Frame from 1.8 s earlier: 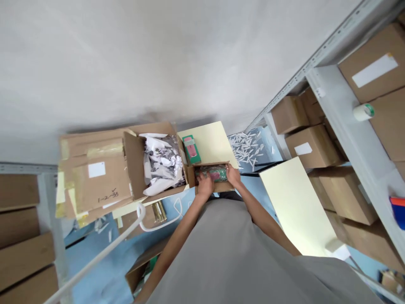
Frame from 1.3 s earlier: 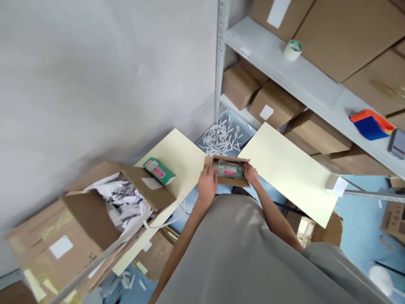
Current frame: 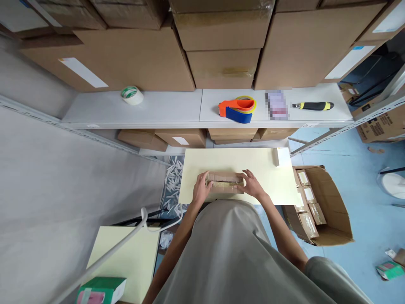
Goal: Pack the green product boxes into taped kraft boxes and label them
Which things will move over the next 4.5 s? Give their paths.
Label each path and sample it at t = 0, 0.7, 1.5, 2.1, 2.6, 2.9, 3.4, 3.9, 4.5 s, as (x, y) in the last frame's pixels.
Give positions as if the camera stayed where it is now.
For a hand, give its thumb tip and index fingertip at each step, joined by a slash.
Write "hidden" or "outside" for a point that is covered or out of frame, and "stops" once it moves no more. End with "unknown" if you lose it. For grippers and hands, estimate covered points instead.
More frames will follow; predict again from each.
small kraft cardboard box: (225, 182) (215, 182) stops
orange and blue tape dispenser: (237, 110) (237, 110) (237, 123) (228, 173) (223, 186) (226, 188) (229, 182) (231, 185) (235, 190)
left hand: (211, 182)/(210, 172) (214, 166)/(217, 164) (222, 161)/(225, 159) (221, 187)/(223, 186) (212, 177)/(215, 179) (214, 182)/(215, 181) (211, 190)/(215, 188) (209, 204)/(214, 193) (209, 216)/(216, 204)
right hand: (237, 184)/(237, 176) (237, 162)/(236, 157) (234, 135)/(239, 124) (223, 181)/(224, 180) (223, 197)/(224, 190) (226, 198)/(228, 190) (232, 192)/(232, 186) (241, 190)/(234, 191) (240, 194)/(235, 195)

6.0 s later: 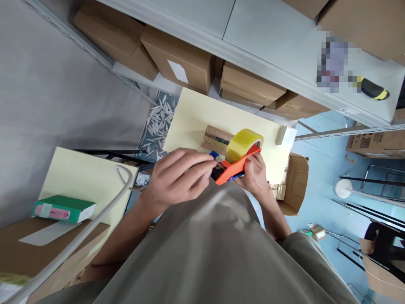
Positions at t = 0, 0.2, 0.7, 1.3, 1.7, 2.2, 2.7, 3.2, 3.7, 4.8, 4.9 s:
small kraft cardboard box: (218, 139) (218, 139) (218, 139) (218, 139) (218, 139) (218, 139) (218, 139) (223, 143) stops
orange and blue tape dispenser: (237, 158) (222, 157) (220, 164) (230, 160) (228, 143) (225, 140) (224, 140) (226, 140) (274, 158) (252, 151) (251, 151)
left hand: (208, 173)/(216, 167) (206, 152)/(207, 154) (203, 157)/(203, 162) (190, 141)/(187, 144) (199, 130)/(195, 132) (201, 132)/(197, 135) (204, 135)/(200, 132) (210, 126)/(212, 127) stops
right hand: (228, 171)/(232, 161) (222, 172)/(224, 159) (218, 178)/(225, 164) (229, 167)/(235, 159) (224, 146)/(234, 150) (221, 142)/(232, 147) (219, 143)/(234, 145) (217, 144)/(231, 148) (267, 159)/(276, 166) (245, 151)/(251, 154) (245, 151)/(251, 154)

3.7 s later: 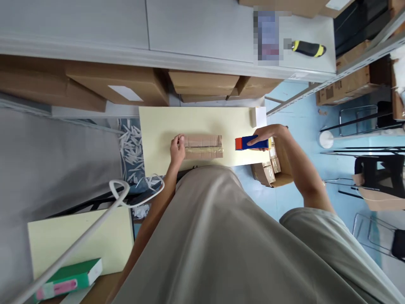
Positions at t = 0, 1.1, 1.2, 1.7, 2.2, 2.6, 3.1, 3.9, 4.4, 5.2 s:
small kraft cardboard box: (202, 148) (204, 148) (203, 148) (202, 148) (202, 147) (203, 148) (201, 148) (191, 139) stops
orange and blue tape dispenser: (252, 143) (232, 143) (232, 143) (232, 143) (232, 142) (234, 143) (234, 144) (235, 142) (229, 159) (241, 172)
left hand: (182, 136)/(185, 136) (181, 137)/(182, 135) (181, 137)/(182, 135) (181, 137)/(182, 136) (181, 137)/(182, 137) (184, 140)/(182, 144) (184, 147)/(185, 147) (197, 168)/(193, 164) (228, 165)/(227, 162) (231, 174)/(231, 174)
right hand: (245, 147)/(257, 149) (227, 145)/(233, 145) (226, 145)/(233, 145) (227, 146)/(233, 145) (226, 145)/(233, 144) (224, 142)/(227, 143) unknown

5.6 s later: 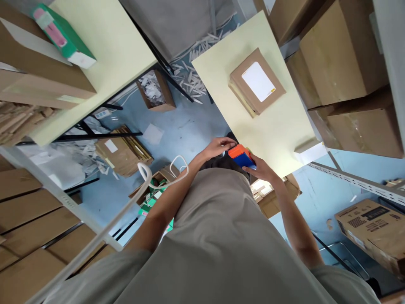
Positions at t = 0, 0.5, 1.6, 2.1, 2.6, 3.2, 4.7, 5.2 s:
small kraft cardboard box: (256, 83) (256, 83) (256, 83) (261, 78) (266, 73) (261, 77) (246, 86) (252, 88)
orange and blue tape dispenser: (242, 157) (241, 154) (267, 132) (257, 132) (274, 143) (271, 115) (264, 121) (256, 124)
left hand: (235, 145)/(236, 144) (235, 141)/(233, 142) (244, 98)/(243, 97) unknown
right hand: (242, 167)/(242, 158) (241, 160)/(244, 157) (260, 137)/(270, 134) (248, 134)/(254, 133) (265, 142)/(269, 143) (261, 118)/(268, 114) (256, 123)/(262, 120) (258, 127)/(254, 127)

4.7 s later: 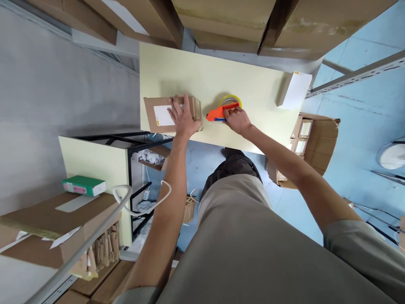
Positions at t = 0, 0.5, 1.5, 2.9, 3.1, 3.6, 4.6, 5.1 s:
small kraft cardboard box: (172, 114) (175, 114) (174, 118) (172, 114) (175, 116) (174, 112) (227, 117) (231, 120)
orange and blue tape dispenser: (225, 110) (220, 120) (205, 90) outside stops
left hand: (201, 119)/(189, 94) (210, 129)/(206, 116) (205, 125)/(205, 117) (197, 117)/(193, 100) (198, 132)/(196, 117) (194, 124)/(196, 115) (206, 127)/(207, 125) (227, 121)/(223, 117)
right hand: (219, 119)/(224, 109) (223, 122)/(222, 122) (194, 89)/(212, 101) (211, 58)/(215, 41) (211, 122)/(212, 118) unknown

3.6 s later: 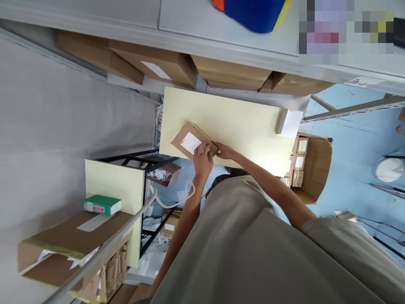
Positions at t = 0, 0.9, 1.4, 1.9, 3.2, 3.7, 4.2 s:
small kraft cardboard box: (194, 143) (237, 146) (240, 146) (238, 140) (236, 146) (235, 148) (237, 137)
left hand: (210, 151)/(211, 143) (220, 154)/(220, 151) (237, 150)/(233, 145) (223, 155)/(221, 143) (222, 146)/(218, 140) (220, 124)/(223, 137) (223, 142)/(221, 131)

